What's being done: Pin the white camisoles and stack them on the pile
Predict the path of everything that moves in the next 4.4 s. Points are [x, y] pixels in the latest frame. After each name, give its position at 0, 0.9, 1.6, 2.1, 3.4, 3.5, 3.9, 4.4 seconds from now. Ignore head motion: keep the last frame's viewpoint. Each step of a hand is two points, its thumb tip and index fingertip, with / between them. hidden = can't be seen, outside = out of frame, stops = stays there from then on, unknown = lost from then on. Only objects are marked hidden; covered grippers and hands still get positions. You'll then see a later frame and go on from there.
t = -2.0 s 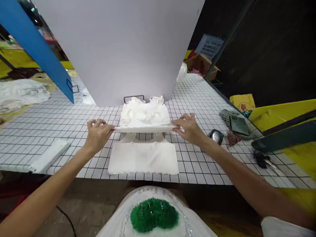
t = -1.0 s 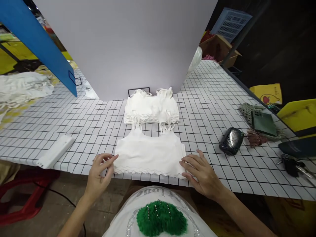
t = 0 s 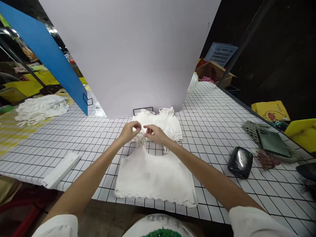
left hand: [140, 129]/[141, 130] [128, 149]/[136, 145] [139, 152]/[136, 152] [137, 166]/[133, 161] [137, 164]/[136, 166] stops
right hand: [144, 135]/[142, 131] [135, 153]/[132, 153] [137, 152]/[137, 152] [140, 152]/[141, 154] [134, 159]/[135, 162] [134, 159]/[135, 162] [135, 159]/[136, 163] [137, 159]/[141, 160]

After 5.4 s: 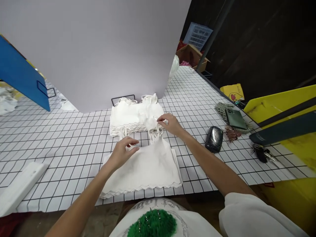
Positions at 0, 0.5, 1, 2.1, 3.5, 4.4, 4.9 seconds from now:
left hand: [138, 146]/[139, 143] [158, 129]/[157, 132] [161, 132]/[160, 136] [157, 125]/[163, 130] [147, 155]/[146, 156] stops
right hand: [159, 121]/[157, 122] [164, 121]/[161, 123] [169, 127]/[168, 130] [168, 126]/[160, 126] [151, 148]/[151, 151] [150, 152]/[150, 155] [149, 151]/[149, 154]

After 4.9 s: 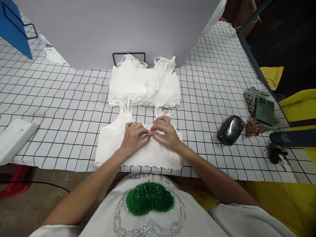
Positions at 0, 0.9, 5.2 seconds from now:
bunch of white camisoles: [54, 55] [54, 55] [12, 59]
left hand: [148, 133]/[148, 135] [151, 137]/[149, 138] outside
right hand: [152, 131]/[152, 134] [157, 132]/[160, 132] unknown

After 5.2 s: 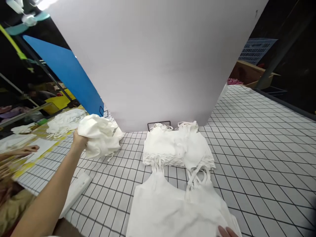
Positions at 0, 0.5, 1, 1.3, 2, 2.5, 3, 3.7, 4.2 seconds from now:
bunch of white camisoles: [100, 135] [162, 145] [287, 164] [277, 181] stops
white camisole: hidden hidden hidden hidden outside hidden [273, 193] hidden [202, 192]

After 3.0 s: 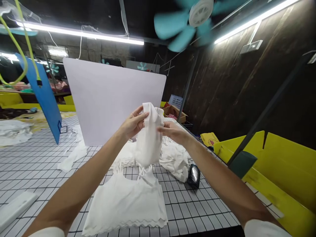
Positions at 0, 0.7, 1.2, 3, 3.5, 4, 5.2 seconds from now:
white camisole: [149, 137] [148, 143] [136, 143] [133, 120] [131, 183] [129, 198] [131, 199]
left hand: [149, 112]/[150, 104] [143, 118]/[141, 125] [121, 127]/[122, 129] unknown
right hand: [161, 121]/[156, 127] [153, 129]/[150, 126] [145, 126]/[146, 127] [166, 123]/[164, 123] [159, 184]/[158, 188] [163, 214]/[159, 211] [113, 160]/[115, 163]

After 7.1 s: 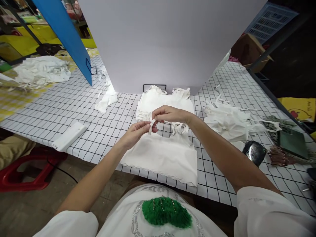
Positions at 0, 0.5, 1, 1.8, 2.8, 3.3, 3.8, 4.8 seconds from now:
white camisole: [162, 157] [161, 157] [161, 156] [163, 156] [163, 154] [165, 154] [160, 154] [172, 157]
left hand: [152, 126]/[155, 126] [147, 132]/[146, 134] [148, 129]/[145, 130] [152, 144]/[151, 143] [152, 143]/[149, 145] [149, 143]/[145, 144] [156, 129]/[156, 128] [183, 130]/[176, 133]
right hand: [156, 120]/[158, 125] [155, 125]/[155, 128] [145, 131]/[145, 130] [155, 138]/[156, 142] [149, 138]/[152, 138] [141, 108]/[143, 114] [178, 111]/[179, 111] [192, 117]/[185, 116]

